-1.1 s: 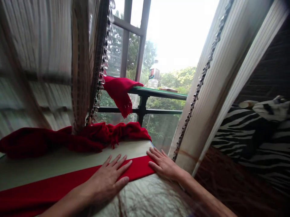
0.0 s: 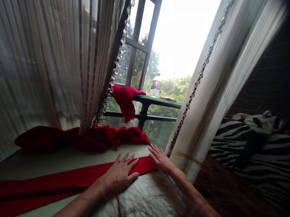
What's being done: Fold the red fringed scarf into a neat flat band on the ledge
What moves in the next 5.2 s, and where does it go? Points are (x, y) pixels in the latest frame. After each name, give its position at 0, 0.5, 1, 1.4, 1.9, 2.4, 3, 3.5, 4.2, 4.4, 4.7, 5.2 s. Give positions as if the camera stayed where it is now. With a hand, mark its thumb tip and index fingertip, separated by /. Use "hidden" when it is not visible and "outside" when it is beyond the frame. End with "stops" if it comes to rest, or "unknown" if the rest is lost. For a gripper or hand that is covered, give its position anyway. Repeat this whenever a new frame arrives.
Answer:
red scarf folded into a band: (84, 178) (67, 184) (85, 182) (89, 180) (89, 181) (88, 179) (89, 179) (80, 174) (75, 178) (73, 176) (77, 176) (73, 180)
left hand: (139, 175)/(139, 161) (118, 157)/(121, 152) (84, 184)/(95, 168) (87, 181)/(95, 166) (83, 178)/(93, 165) (80, 184)/(91, 167) (82, 182)/(92, 165) (107, 182)/(111, 159) (107, 181)/(112, 161) (108, 181)/(113, 162) (105, 185)/(111, 163) (106, 184)/(111, 164)
right hand: (149, 156)/(147, 149) (141, 162)/(140, 154) (142, 165)/(141, 156) (143, 165)/(141, 156) (100, 173)/(100, 160) (105, 171)/(102, 155) (96, 184)/(95, 165) (96, 180)/(93, 162) (146, 159)/(143, 151) (117, 164)/(119, 152) (123, 166)/(124, 156) (145, 160)/(143, 152)

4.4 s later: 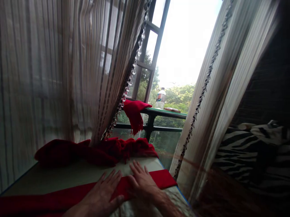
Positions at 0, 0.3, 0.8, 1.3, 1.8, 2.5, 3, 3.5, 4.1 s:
red scarf folded into a band: (88, 193) (92, 193) (87, 197) (84, 198) (85, 200) (89, 198) (87, 199) (85, 199) (90, 194)
left hand: (124, 198)/(125, 176) (120, 204)/(124, 178) (122, 202)/(124, 179) (122, 197)/(123, 178) (122, 198)/(123, 179) stops
right hand: (130, 180)/(130, 166) (136, 182)/(135, 170) (157, 175)/(154, 166) (125, 187)/(126, 173) (162, 177)/(160, 169) (145, 181)/(144, 170) (141, 178)/(141, 167) (157, 175)/(153, 167) (139, 183)/(137, 171)

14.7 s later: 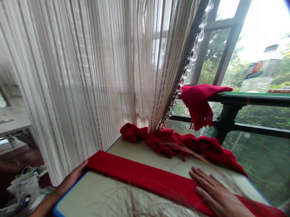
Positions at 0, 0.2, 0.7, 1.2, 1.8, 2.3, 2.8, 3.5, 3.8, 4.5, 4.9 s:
red scarf folded into a band: (161, 182) (161, 183) (160, 182) (163, 183) (172, 185) (166, 181) (166, 181) (155, 176) (154, 177) (157, 178) (158, 179)
right hand: (198, 192)/(189, 173) (198, 192)/(188, 173) (198, 192)/(189, 172) (196, 188)/(188, 172) (196, 188)/(188, 171) (174, 190)/(172, 165) (172, 200)/(170, 169) unknown

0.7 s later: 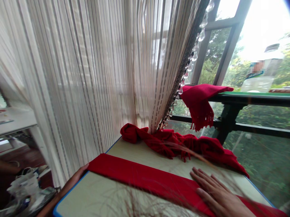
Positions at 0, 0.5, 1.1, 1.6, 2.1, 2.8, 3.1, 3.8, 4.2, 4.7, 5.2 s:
red scarf folded into a band: (161, 183) (164, 184) (174, 186) (168, 182) (167, 183) (156, 177) (155, 178) (158, 179) (160, 180) (166, 182) (159, 176)
right hand: (200, 193)/(190, 173) (197, 189)/(189, 173) (198, 190)/(190, 172) (175, 191)/(173, 166) (174, 202)/(171, 170) unknown

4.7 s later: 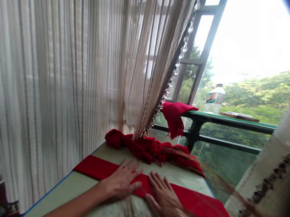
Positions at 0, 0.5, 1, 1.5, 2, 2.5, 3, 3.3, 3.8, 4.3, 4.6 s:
red scarf folded into a band: (143, 185) (137, 180) (139, 178) (140, 179) (143, 181) (143, 178) (143, 178) (143, 178) (143, 178) (143, 178) (143, 182)
left hand: (142, 179)/(144, 164) (147, 149)/(149, 148) (140, 187)/(147, 168) (140, 186)/(148, 172) (140, 188)/(148, 174) (143, 175)/(145, 176) (144, 177)/(146, 177) (147, 183)/(147, 181) (145, 183)/(146, 183) (144, 180)/(143, 181) (142, 187)/(148, 177)
right hand: (146, 196)/(147, 176) (138, 184)/(140, 167) (147, 181)/(145, 167) (163, 162)/(162, 173) (164, 161)/(163, 177) (169, 159)/(172, 182) (169, 159)/(173, 184) (168, 160)/(172, 187) (169, 159)/(172, 187) (170, 160)/(170, 184) (150, 177)/(157, 189)

